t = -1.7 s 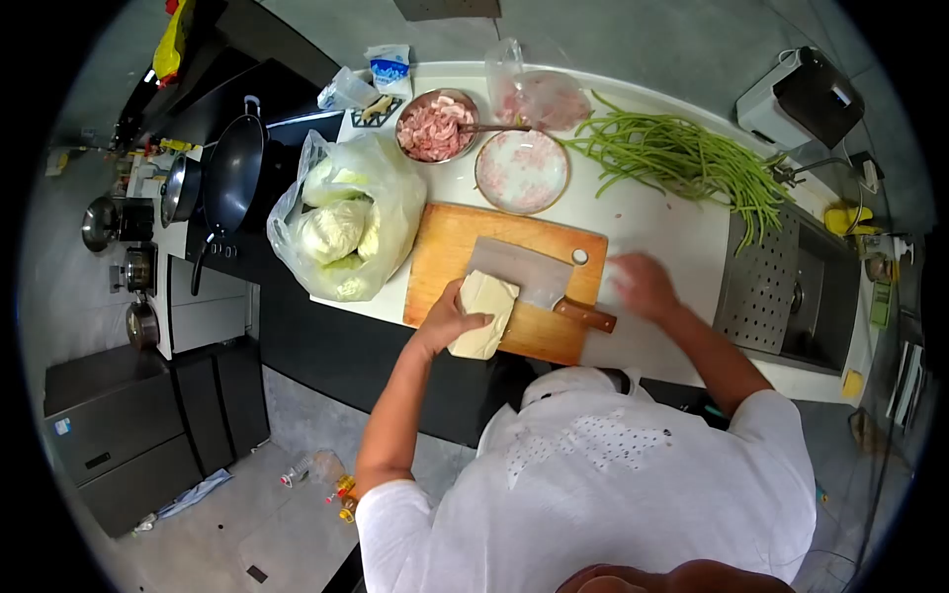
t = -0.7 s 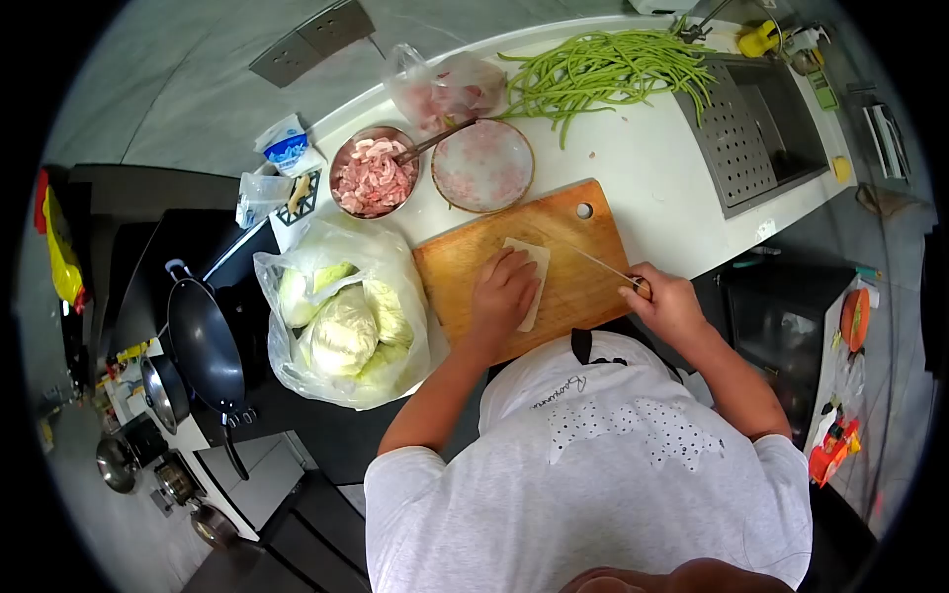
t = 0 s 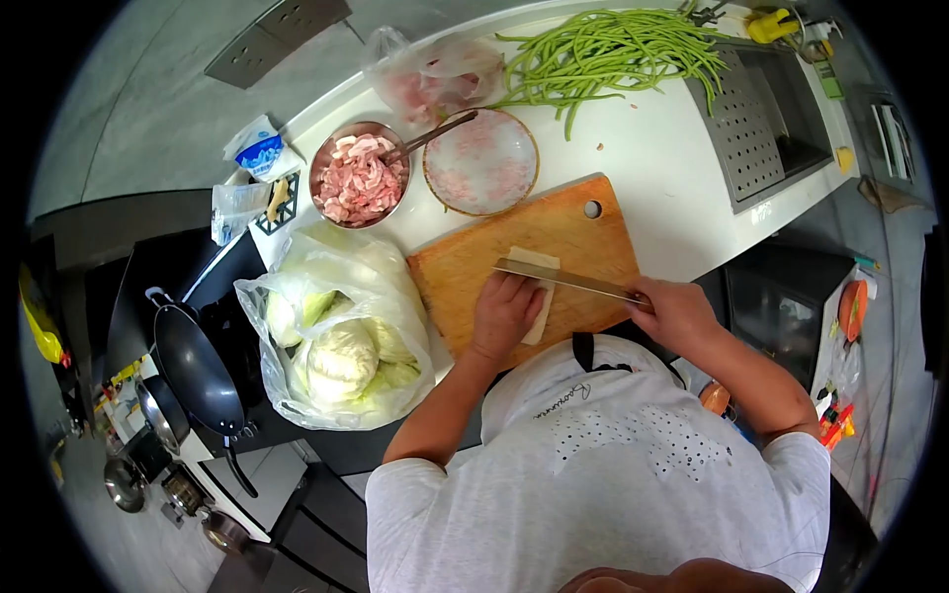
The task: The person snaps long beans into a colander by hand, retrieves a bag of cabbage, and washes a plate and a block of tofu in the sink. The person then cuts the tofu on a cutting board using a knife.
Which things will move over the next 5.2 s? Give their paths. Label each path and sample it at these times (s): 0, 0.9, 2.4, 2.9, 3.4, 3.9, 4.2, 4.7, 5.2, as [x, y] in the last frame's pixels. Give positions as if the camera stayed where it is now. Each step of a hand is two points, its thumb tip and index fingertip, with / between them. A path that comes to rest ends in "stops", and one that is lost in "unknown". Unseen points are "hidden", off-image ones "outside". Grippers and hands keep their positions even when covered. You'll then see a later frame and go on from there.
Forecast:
cleaver with wooden handle: [569, 279] [557, 271] [670, 283] [593, 309] [569, 301] [559, 286] [590, 311] [635, 324] [697, 248]
tofu slice: hidden hidden hidden hidden hidden [541, 276] [555, 295] [593, 276] [594, 257]
left hand: [537, 291]/[537, 275] [537, 289]/[537, 278] [592, 283]/[578, 238] [542, 304]/[542, 290] [537, 300]/[537, 288] [503, 266]/[504, 251] [543, 303]/[557, 276] [578, 260]/[588, 258] [585, 256]/[575, 246]
right hand: [632, 305]/[638, 294] [611, 291]/[620, 286] [688, 323]/[693, 313] [647, 336]/[650, 326] [631, 322]/[633, 311] [606, 310]/[609, 300] [643, 318]/[648, 308] [693, 328]/[694, 317] [731, 280]/[735, 271]

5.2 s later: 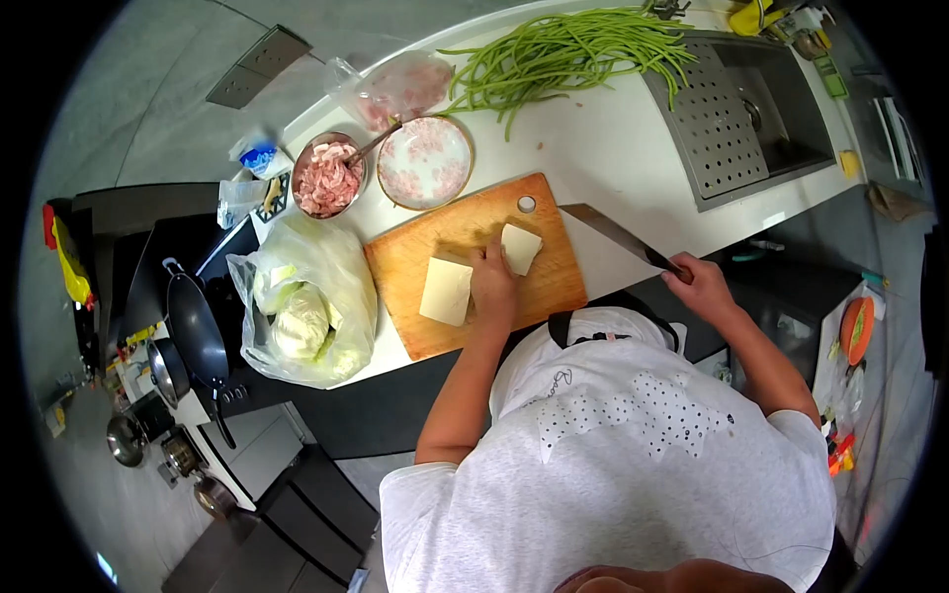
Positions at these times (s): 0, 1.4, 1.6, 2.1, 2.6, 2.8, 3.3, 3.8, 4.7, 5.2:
cleaver with wooden handle: [621, 237] [563, 261] [555, 263] [555, 256] [570, 240] [556, 262] [546, 277] [595, 270] [598, 284] [593, 282]
tofu slice: [519, 248] [528, 265] [528, 265] [528, 265] [529, 264] [528, 267] [531, 266] [540, 266] [442, 182] [448, 175]
left hand: [505, 245]/[500, 237] [540, 286]/[530, 275] [538, 281]/[531, 274] [526, 276]/[491, 262] [534, 279]/[502, 244] [533, 284]/[511, 248] [529, 288]/[512, 254] [540, 281]/[525, 237] [438, 170]/[429, 168] [441, 176]/[441, 154]
right hand: [666, 274]/[674, 264] [621, 244]/[623, 232] [616, 246]/[614, 236] [609, 238]/[614, 225] [622, 278]/[624, 261] [598, 307]/[604, 294] [573, 324]/[584, 315] [606, 320]/[608, 323] [603, 324]/[604, 332] [600, 324]/[602, 333]

